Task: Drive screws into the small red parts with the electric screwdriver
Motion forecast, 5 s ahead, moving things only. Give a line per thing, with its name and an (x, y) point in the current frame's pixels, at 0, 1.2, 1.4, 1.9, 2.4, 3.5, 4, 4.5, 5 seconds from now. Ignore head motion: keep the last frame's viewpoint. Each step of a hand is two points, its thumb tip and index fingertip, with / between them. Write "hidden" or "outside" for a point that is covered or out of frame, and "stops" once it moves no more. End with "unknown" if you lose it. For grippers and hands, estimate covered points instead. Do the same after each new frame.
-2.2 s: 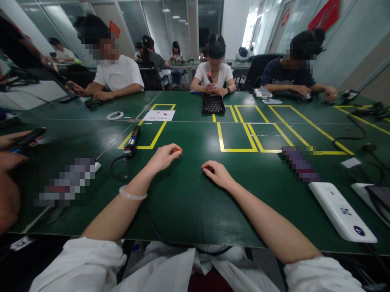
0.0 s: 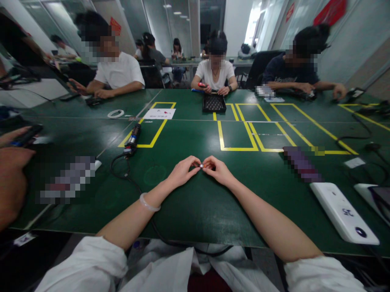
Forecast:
black and blue electric screwdriver: (132, 140) (132, 140) (132, 140) (132, 140) (132, 140) (133, 138) (156, 141) (195, 152) (196, 152)
left hand: (199, 169)/(202, 166) (200, 169)/(202, 166) (199, 169)/(203, 166) (199, 168)/(202, 165) (199, 168)/(203, 165) (139, 151)/(127, 145) (164, 156)/(155, 149) (200, 174)/(195, 158) (201, 174)/(197, 157)

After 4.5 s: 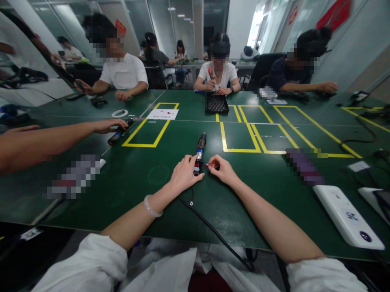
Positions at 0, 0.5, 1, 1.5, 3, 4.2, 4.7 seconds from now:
black and blue electric screwdriver: (200, 152) (200, 152) (201, 150) (179, 145) (131, 135) (130, 141) (130, 141)
left hand: (203, 174)/(198, 158) (204, 174)/(200, 157) (204, 168)/(201, 154) (179, 161)/(178, 148) (133, 144)/(130, 143) (204, 166)/(206, 164) (204, 168)/(206, 166)

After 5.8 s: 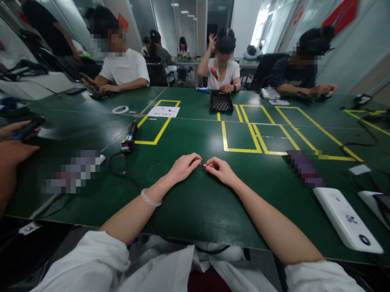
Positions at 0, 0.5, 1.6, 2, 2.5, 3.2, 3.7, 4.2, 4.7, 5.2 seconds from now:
black and blue electric screwdriver: (130, 137) (131, 135) (146, 137) (198, 150) (209, 154) (208, 155) (209, 155) (210, 155) (212, 151) (172, 138)
left hand: (200, 161)/(202, 162) (141, 143)/(128, 134) (152, 149)/(143, 144) (195, 167)/(194, 153) (206, 174)/(204, 159) (207, 175)/(205, 159) (206, 175)/(205, 158) (207, 175)/(205, 158) (206, 170)/(205, 156) (173, 151)/(166, 141)

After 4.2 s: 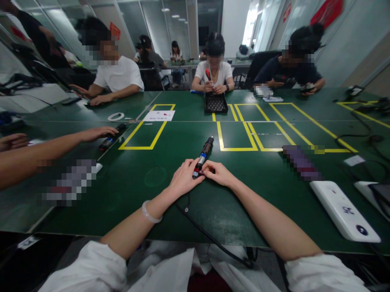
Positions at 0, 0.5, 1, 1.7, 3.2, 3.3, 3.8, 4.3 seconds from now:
black and blue electric screwdriver: (204, 157) (206, 153) (167, 142) (134, 141) stops
left hand: (203, 177)/(201, 160) (203, 172)/(201, 157) (169, 154)/(162, 145) (140, 151)/(134, 147) (200, 173)/(203, 164) (200, 174)/(201, 167) stops

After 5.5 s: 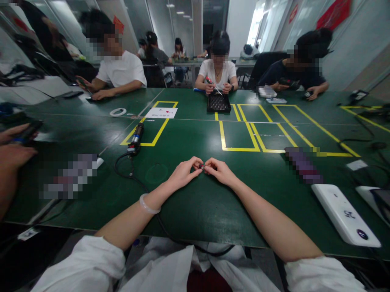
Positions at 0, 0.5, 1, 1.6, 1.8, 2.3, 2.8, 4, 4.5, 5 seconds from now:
black and blue electric screwdriver: (136, 139) (136, 139) (136, 139) (136, 139) (136, 139) (136, 139) hidden (206, 154) stops
left hand: (202, 171)/(204, 165) (202, 170)/(203, 167) (201, 170)/(203, 167) (202, 171)/(203, 168) (202, 170)/(203, 168) (189, 158)/(189, 152) unknown

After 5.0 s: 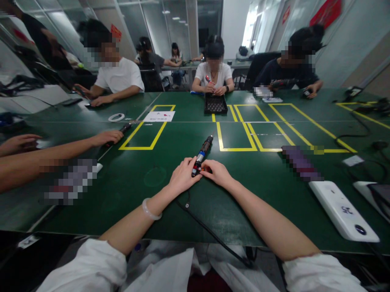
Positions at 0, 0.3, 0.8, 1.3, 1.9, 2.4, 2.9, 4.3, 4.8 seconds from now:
black and blue electric screwdriver: (202, 156) (202, 156) (201, 152) (157, 143) (132, 142) (132, 142) (131, 141) (130, 145) (130, 145)
left hand: (201, 175)/(199, 159) (201, 174)/(199, 158) (199, 170)/(198, 155) (160, 153)/(154, 145) (136, 154)/(128, 147) (136, 155)/(131, 152) (134, 150)/(130, 149) (200, 172)/(201, 167) (199, 171)/(200, 169)

